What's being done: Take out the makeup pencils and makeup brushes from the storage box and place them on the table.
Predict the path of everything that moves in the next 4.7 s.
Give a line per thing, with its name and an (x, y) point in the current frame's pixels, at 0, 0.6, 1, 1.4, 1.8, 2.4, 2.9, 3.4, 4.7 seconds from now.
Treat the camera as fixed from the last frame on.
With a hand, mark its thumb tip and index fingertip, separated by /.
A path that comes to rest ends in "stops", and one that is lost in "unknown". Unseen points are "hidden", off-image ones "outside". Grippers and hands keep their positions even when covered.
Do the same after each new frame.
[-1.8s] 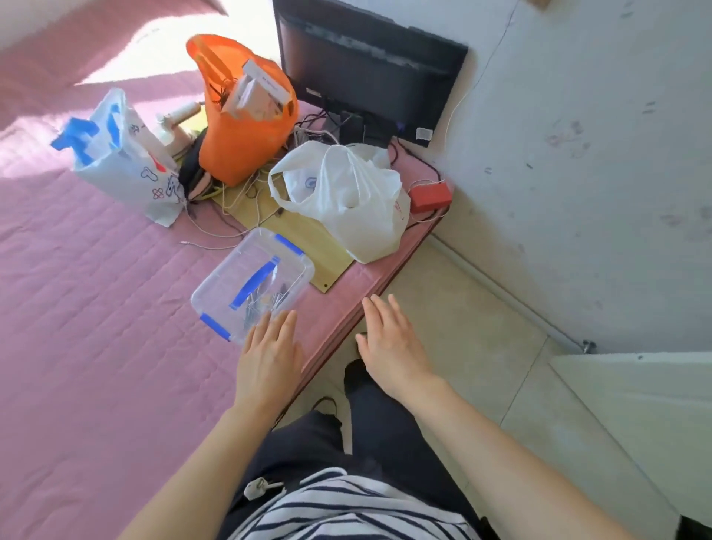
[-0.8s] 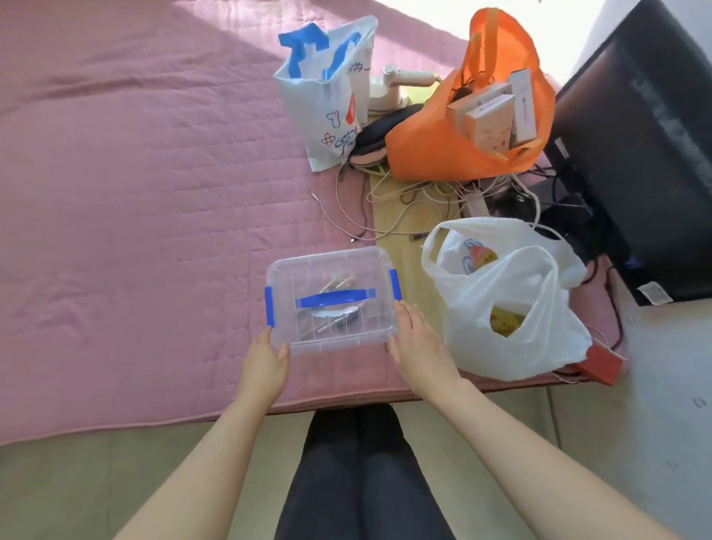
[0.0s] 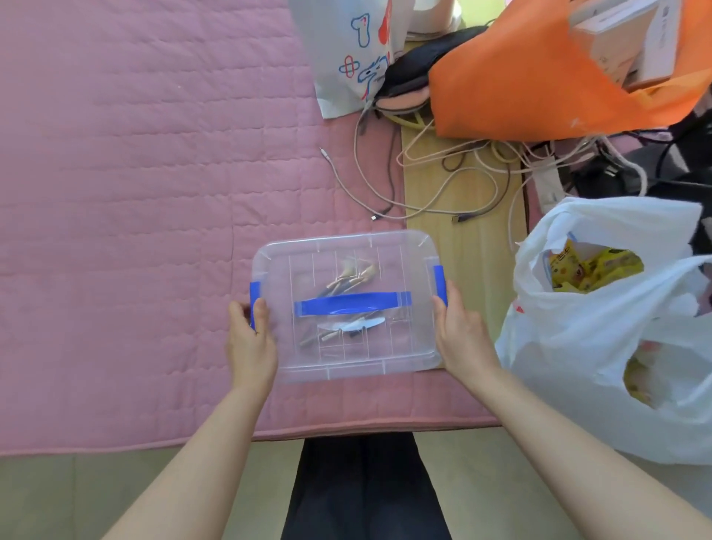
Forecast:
clear lid with blue handle: (349, 304) (351, 305) (353, 306) (351, 305) (351, 301) (347, 231) (334, 161) (327, 188) (333, 194)
left hand: (257, 299)/(259, 313) (235, 305)/(260, 313) (243, 305)/(258, 307) (328, 315)/(324, 282) (329, 314)/(333, 286) (325, 240)/(327, 218) (310, 169)/(313, 154) (303, 199)/(306, 188) (296, 266)/(307, 237)
right hand: (436, 297)/(443, 278) (452, 302)/(444, 308) (457, 295)/(454, 276) (382, 314)/(379, 280) (376, 316)/(374, 292) (374, 245)/(374, 223) (354, 169)/(357, 152) (350, 191)/(348, 177) (385, 270)/(381, 248)

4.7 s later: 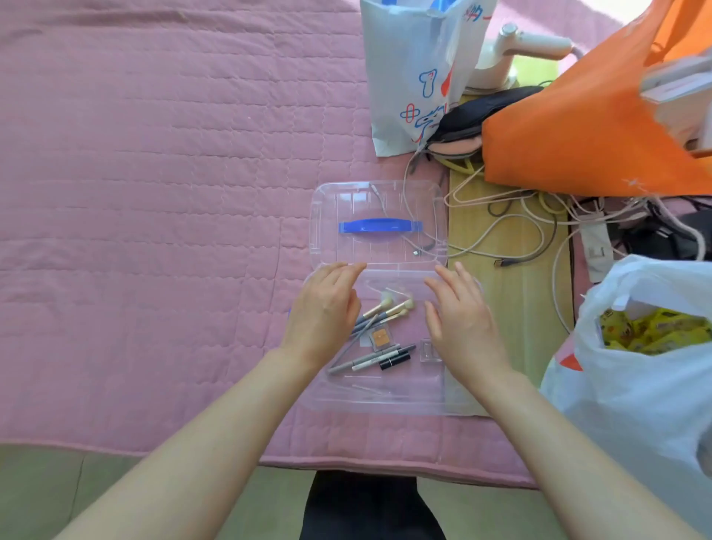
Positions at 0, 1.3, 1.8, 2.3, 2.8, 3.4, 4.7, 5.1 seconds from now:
gray makeup pencil with small eyeshadow case: (365, 357) (365, 357) (365, 357) (378, 353) (380, 354) (383, 349) (339, 351) outside
white makeup pencil with black tube and small case: (388, 360) (388, 360) (388, 360) (389, 363) (391, 367) (385, 368) (418, 350) (429, 455)
left hand: (345, 292)/(359, 265) (371, 351)/(381, 345) (359, 338)/(369, 329) (360, 343)/(362, 341) (371, 348)/(369, 346) (365, 345)/(367, 338) (348, 363)/(352, 359) outside
right hand: (431, 306)/(429, 284) (432, 375)/(427, 365) (417, 368)/(412, 363) (406, 363)/(401, 351) (405, 359)/(398, 350) (399, 357)/(395, 355) (418, 368)/(424, 383) (438, 521)/outside

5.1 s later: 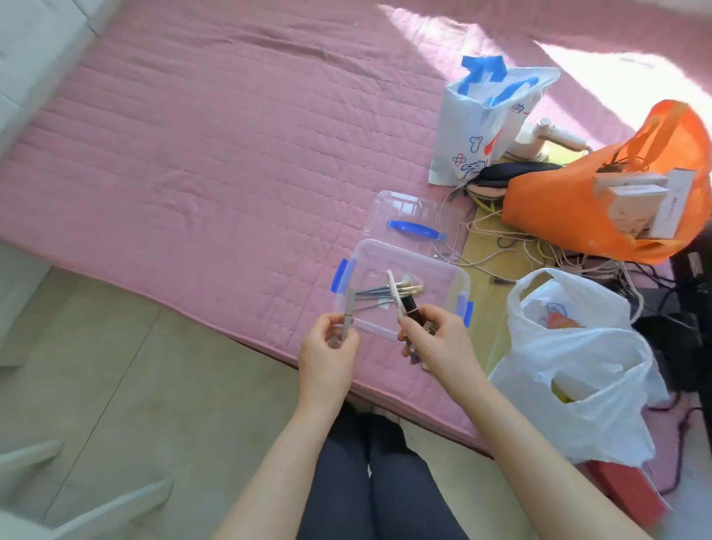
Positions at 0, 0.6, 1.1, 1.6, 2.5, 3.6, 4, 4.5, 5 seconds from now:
gray makeup pencil with small eyeshadow case: (348, 315) (152, 438) outside outside outside outside outside outside outside
white makeup pencil with black tube and small case: (407, 310) (243, 389) outside outside outside outside outside outside outside
left hand: (354, 330)/(356, 323) (182, 445)/(187, 441) outside outside outside outside outside outside outside
right hand: (404, 321)/(403, 333) (238, 416)/(255, 435) outside outside outside outside outside outside outside

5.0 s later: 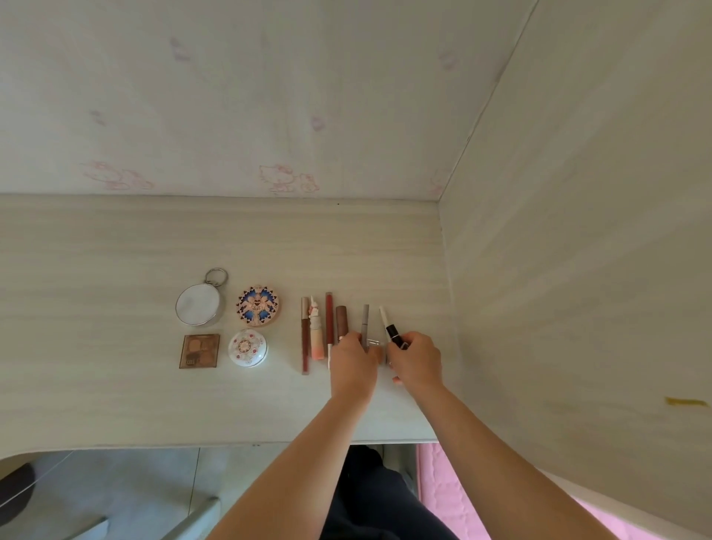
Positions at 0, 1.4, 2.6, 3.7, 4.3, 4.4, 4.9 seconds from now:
gray makeup pencil with small eyeshadow case: (365, 332) (349, 325) (346, 320) (346, 320) (346, 320) (346, 320) hidden
white makeup pencil with black tube and small case: (394, 335) (364, 326) (358, 324) (358, 324) (358, 324) (358, 324) hidden
left hand: (368, 347)/(370, 354) (352, 335)/(339, 334) (365, 372)/(369, 356) (360, 415)/(380, 389) outside outside outside
right hand: (391, 347)/(390, 343) (360, 330)/(371, 337) (378, 323)/(374, 312) (413, 456)/(433, 429) outside outside outside

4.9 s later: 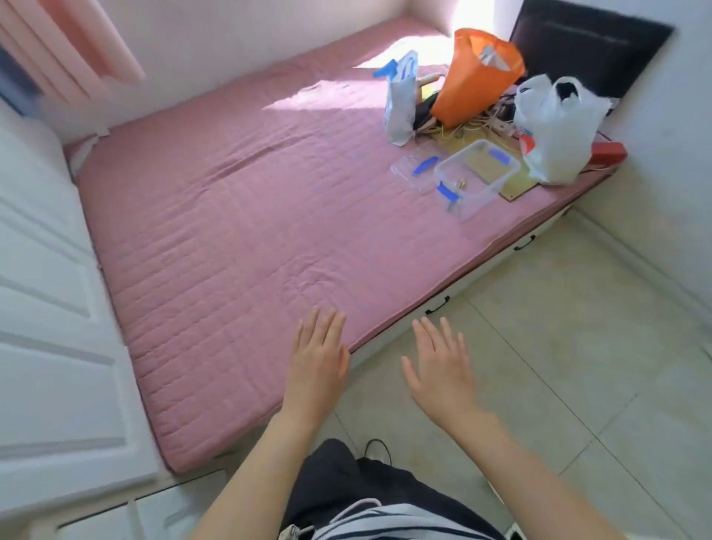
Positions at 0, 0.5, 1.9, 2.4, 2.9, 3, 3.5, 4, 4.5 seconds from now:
left hand: (339, 349)/(339, 318) (441, 307)/(449, 278) (614, 191)/(615, 168) (568, 150)/(561, 131) (544, 140)/(529, 123) (543, 143)/(526, 127) (509, 167)/(491, 158) (472, 185)/(456, 186) (449, 195)/(447, 195)
right hand: (404, 354)/(419, 318) (525, 318)/(552, 301) (667, 178)/(678, 162) (606, 131)/(610, 118) (566, 124)/(559, 105) (561, 127)/(551, 109) (516, 159)/(504, 147) (483, 179)/(477, 174) (464, 189)/(468, 194)

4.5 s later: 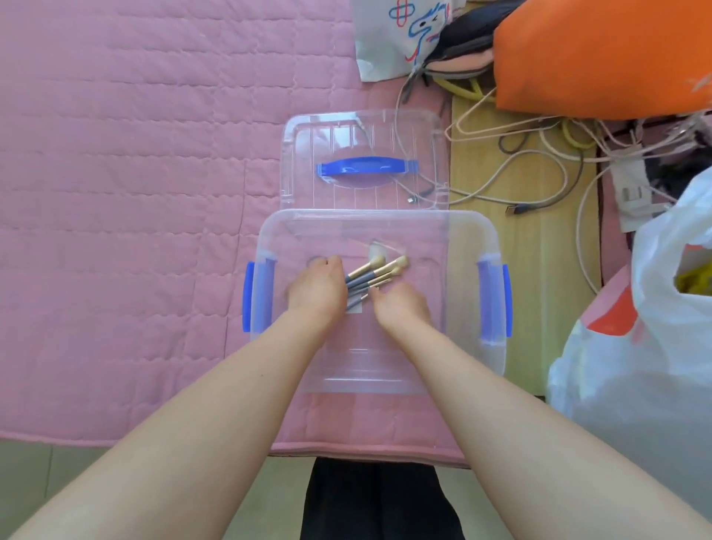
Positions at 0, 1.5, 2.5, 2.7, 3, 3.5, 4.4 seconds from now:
bunch of thin makeup brushes: (369, 289) (389, 305) (412, 281) (398, 288) (385, 285) (407, 287) hidden
left hand: (329, 278)/(331, 275) (349, 290)/(342, 286) (344, 284)/(343, 288) (351, 287)/(343, 290) (354, 294)/(346, 301) (351, 291)/(353, 298) unknown
right hand: (373, 289)/(385, 298) (386, 288)/(381, 300) (410, 279)/(414, 276) (384, 281)/(394, 294) (372, 289)/(379, 294) (411, 282)/(410, 285) unknown

